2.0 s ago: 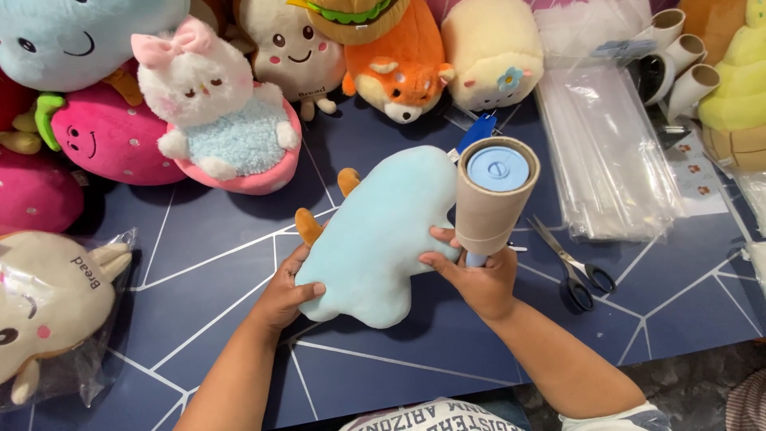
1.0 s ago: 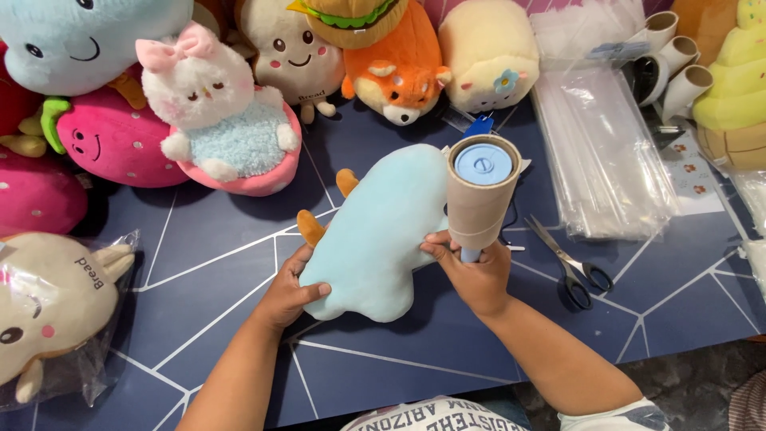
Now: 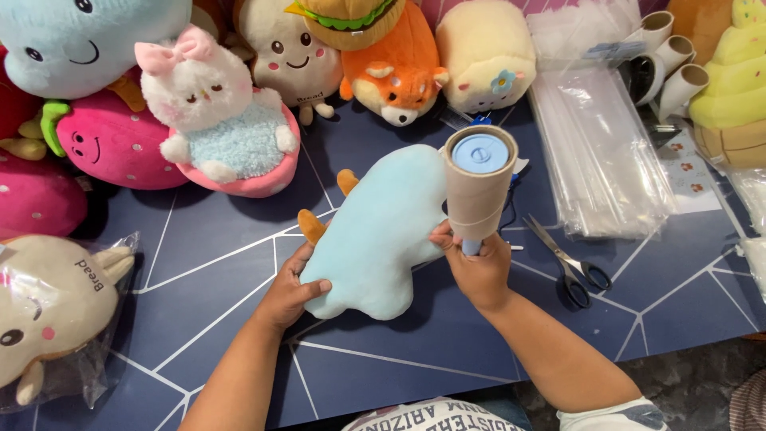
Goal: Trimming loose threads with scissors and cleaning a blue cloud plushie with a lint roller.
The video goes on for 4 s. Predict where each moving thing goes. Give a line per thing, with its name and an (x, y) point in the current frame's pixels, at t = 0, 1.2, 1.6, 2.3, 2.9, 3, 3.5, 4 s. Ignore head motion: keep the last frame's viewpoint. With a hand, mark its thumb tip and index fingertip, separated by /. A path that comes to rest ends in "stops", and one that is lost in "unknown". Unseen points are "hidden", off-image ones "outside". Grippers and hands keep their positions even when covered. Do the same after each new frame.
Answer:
light blue cloud plushie: (379, 233) (374, 227) (377, 228) (377, 231) (380, 236) (390, 242) (399, 234) (394, 237)
lint roller with blue handle: (478, 192) (448, 200) (474, 192) (457, 189) (543, 156) (549, 171) (540, 182) (529, 165)
left hand: (335, 281)/(337, 231) (331, 278)/(330, 228) (331, 278)/(332, 231) (330, 280)/(334, 230) (306, 294)/(322, 241) (316, 300)/(331, 241) (340, 316)/(333, 237) (340, 312)/(331, 237)
right hand: (424, 230)/(443, 239) (426, 225)/(442, 223) (444, 215)/(458, 216) (449, 225)/(457, 232) (468, 248)/(486, 228) (461, 266)/(484, 235) (432, 291)/(476, 239) (465, 230)/(475, 226)

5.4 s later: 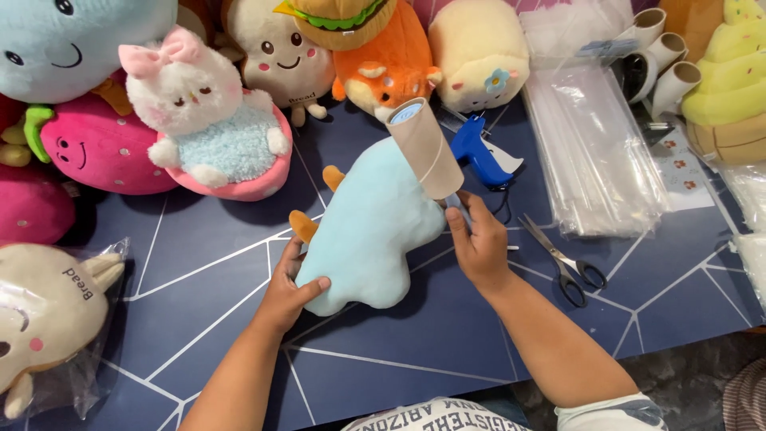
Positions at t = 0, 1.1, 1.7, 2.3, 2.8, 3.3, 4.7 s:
light blue cloud plushie: (373, 227) (362, 223) (379, 260) (339, 221) (332, 223) (332, 222) (343, 225)
lint roller with blue handle: (429, 156) (509, 130) (457, 134) (358, 227) (373, 196) (400, 170) (322, 301)
left hand: (329, 278)/(316, 227) (323, 282)/(321, 253) (340, 290)/(312, 235) (325, 263)/(282, 211) (313, 254)/(278, 208) (306, 251)/(278, 207) (283, 232)/(281, 232)
right hand: (450, 207)/(449, 195) (503, 181)/(484, 192) (460, 183)/(456, 191) (395, 246)/(400, 228) (403, 236)/(416, 234) (421, 209)/(436, 221) (368, 305)/(381, 287)

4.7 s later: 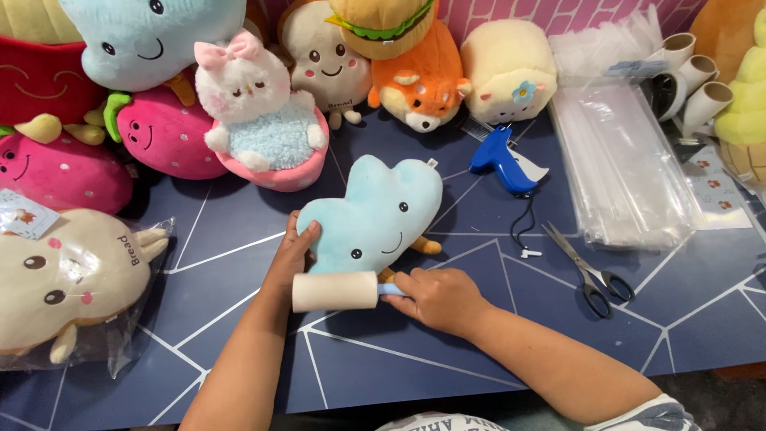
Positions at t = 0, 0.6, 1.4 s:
light blue cloud plushie: (370, 221) (369, 230) (336, 216)
lint roller with blue handle: (345, 291) (361, 253) (405, 206)
left hand: (314, 222)/(312, 223) (317, 229)/(311, 228) (281, 228)/(289, 230)
right hand: (389, 298)/(403, 283) (403, 276)/(420, 266) (435, 239)/(449, 239)

